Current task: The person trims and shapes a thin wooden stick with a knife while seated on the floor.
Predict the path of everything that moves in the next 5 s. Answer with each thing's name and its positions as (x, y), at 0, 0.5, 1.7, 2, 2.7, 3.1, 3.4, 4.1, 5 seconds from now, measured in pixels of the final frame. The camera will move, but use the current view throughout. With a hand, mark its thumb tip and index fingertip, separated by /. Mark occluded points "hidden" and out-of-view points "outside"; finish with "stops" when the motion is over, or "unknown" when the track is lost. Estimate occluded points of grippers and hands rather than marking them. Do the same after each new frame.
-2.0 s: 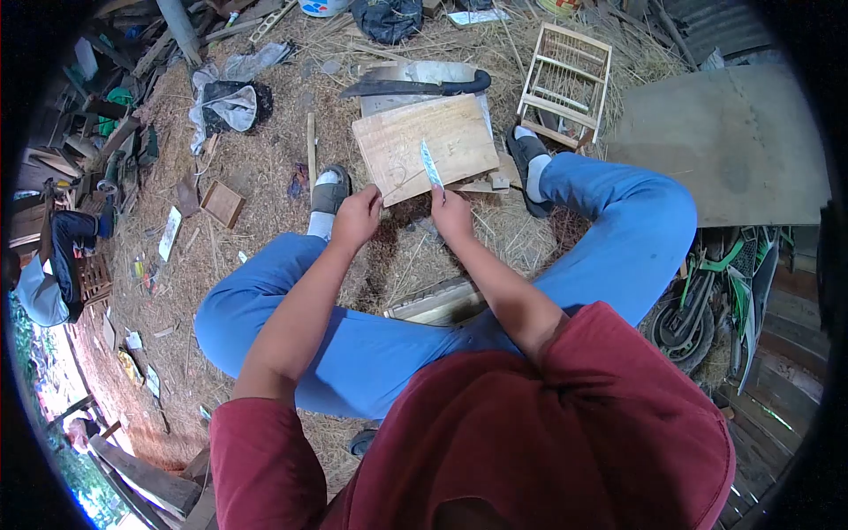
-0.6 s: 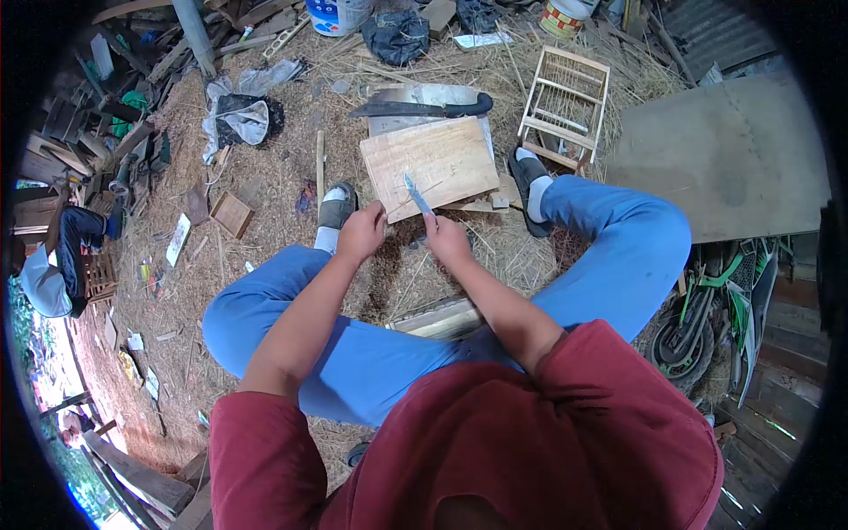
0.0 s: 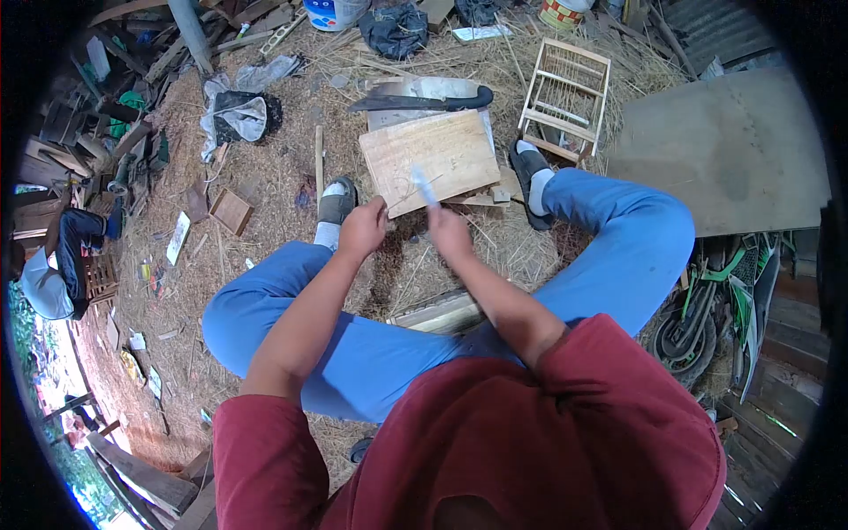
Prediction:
small knife with black handle: (427, 193) (411, 201) (418, 197) (412, 201) (432, 186) (433, 192) (443, 182) (450, 180) (432, 189)
right hand: (431, 206)/(434, 224) (418, 212)/(423, 226) (426, 207)/(432, 222) (419, 214)/(427, 230) (436, 199)/(437, 216) (436, 204)/(439, 219) (444, 193)/(448, 212) (443, 195)/(444, 211) (438, 208)/(447, 219)

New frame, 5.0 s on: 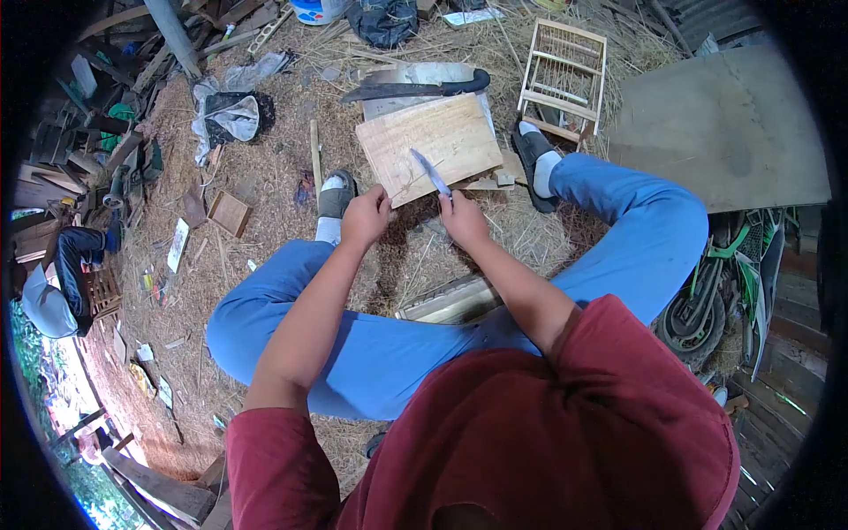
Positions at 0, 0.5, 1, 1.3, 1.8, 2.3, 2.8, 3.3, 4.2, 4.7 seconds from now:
small knife with black handle: (435, 176) (435, 175) (440, 174) (441, 173) (436, 174) (424, 190) (432, 179) (425, 185) (447, 170) (446, 168)

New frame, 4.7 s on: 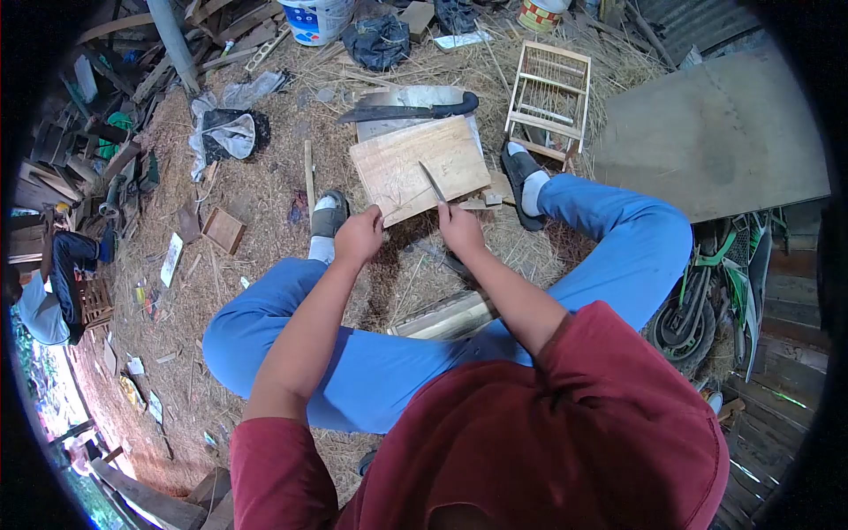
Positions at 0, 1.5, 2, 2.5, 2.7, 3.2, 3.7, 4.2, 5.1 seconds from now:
small knife with black handle: (436, 188) (518, 118) (477, 101) (479, 110) (479, 113) (402, 181) (395, 205) (390, 217) (434, 187)
thin wooden stick: (408, 201) (444, 103) (428, 127) (431, 130) (429, 128) (432, 170) (417, 187) stops
left hand: (381, 218)/(376, 218) (418, 120)/(414, 120) (414, 114)/(420, 124) (395, 123)/(405, 130) (396, 129)/(407, 136) (392, 188)/(403, 198) (377, 220)/(372, 230) (381, 221)/(379, 227) (384, 222)/(379, 232)
right hand: (437, 207)/(444, 219) (492, 110)/(496, 121) (443, 127)/(448, 138) (459, 123)/(454, 137) (452, 132)/(450, 151) (415, 197)/(427, 206) (407, 217)/(422, 228) (401, 230)/(418, 237) (442, 201)/(449, 218)

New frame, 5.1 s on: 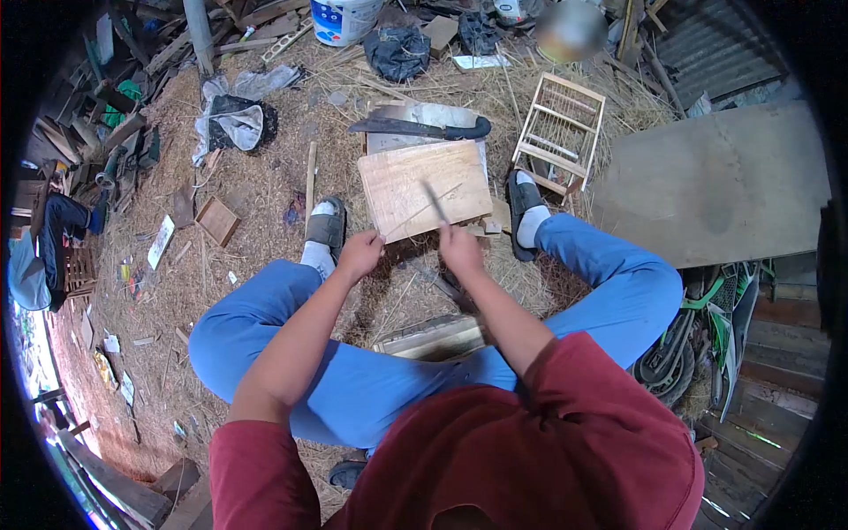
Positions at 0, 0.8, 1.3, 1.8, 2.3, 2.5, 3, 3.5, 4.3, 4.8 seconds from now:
small knife with black handle: (437, 209) (406, 228) (396, 239) (406, 229) (451, 210) (398, 243) (412, 229) (470, 205) (480, 208) (399, 241)
right hand: (443, 224)/(448, 241) (418, 241)/(428, 256) (411, 247)/(424, 260) (420, 243)/(430, 257) (455, 224)/(456, 240) (410, 256)/(426, 267) (422, 241)/(432, 255) (465, 220)/(466, 237) (475, 222)/(472, 241) (409, 256)/(423, 268)

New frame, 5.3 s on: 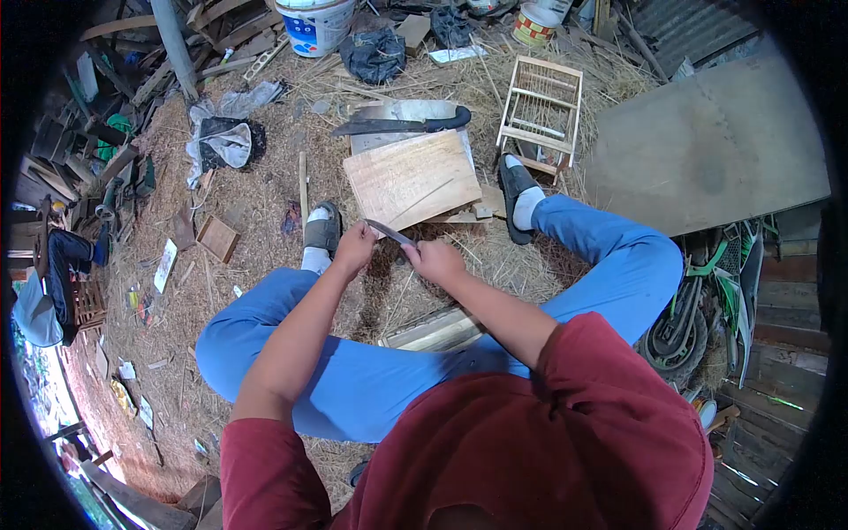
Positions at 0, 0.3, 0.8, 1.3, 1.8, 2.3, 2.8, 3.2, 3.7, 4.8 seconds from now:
small knife with black handle: (395, 235) (416, 217) (391, 235) (407, 214) (458, 192) (390, 230) (392, 231) (438, 204) (474, 196) (462, 197)
right hand: (405, 246)/(423, 258) (428, 224)/(443, 239) (405, 242)/(419, 255) (414, 228)/(428, 243) (459, 203)/(464, 225) (400, 243)/(417, 257) (401, 243)/(419, 254) (446, 217)/(455, 232) (472, 205)/(473, 224) (462, 209)/(464, 225)

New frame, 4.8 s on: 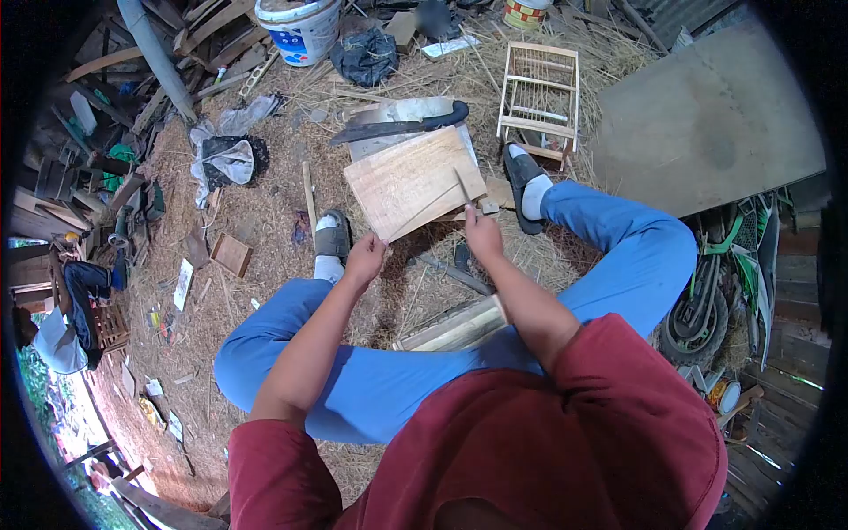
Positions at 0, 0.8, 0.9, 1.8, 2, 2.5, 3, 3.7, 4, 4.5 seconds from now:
small knife with black handle: (465, 193) (481, 188) (481, 175) outside outside outside outside (368, 15) stops
thin wooden stick: (423, 211) (425, 213) (426, 204) (410, 4) outside outside outside outside stops
left hand: (386, 241)/(379, 251) (380, 235)/(372, 243) (379, 221)/(370, 229) (366, 76)/(364, 81) (387, 44)/(390, 56) (401, 18)/(407, 29) (396, 13)/(411, 29) (371, 11)/(380, 22) (370, 24)/(382, 28) (365, 24)/(381, 31)
right hand: (466, 207)/(471, 221) (480, 196)/(474, 215) (487, 182)/(471, 204) outside outside outside outside (395, 15)/(425, 29) (392, 22)/(436, 30) (393, 20)/(441, 23)

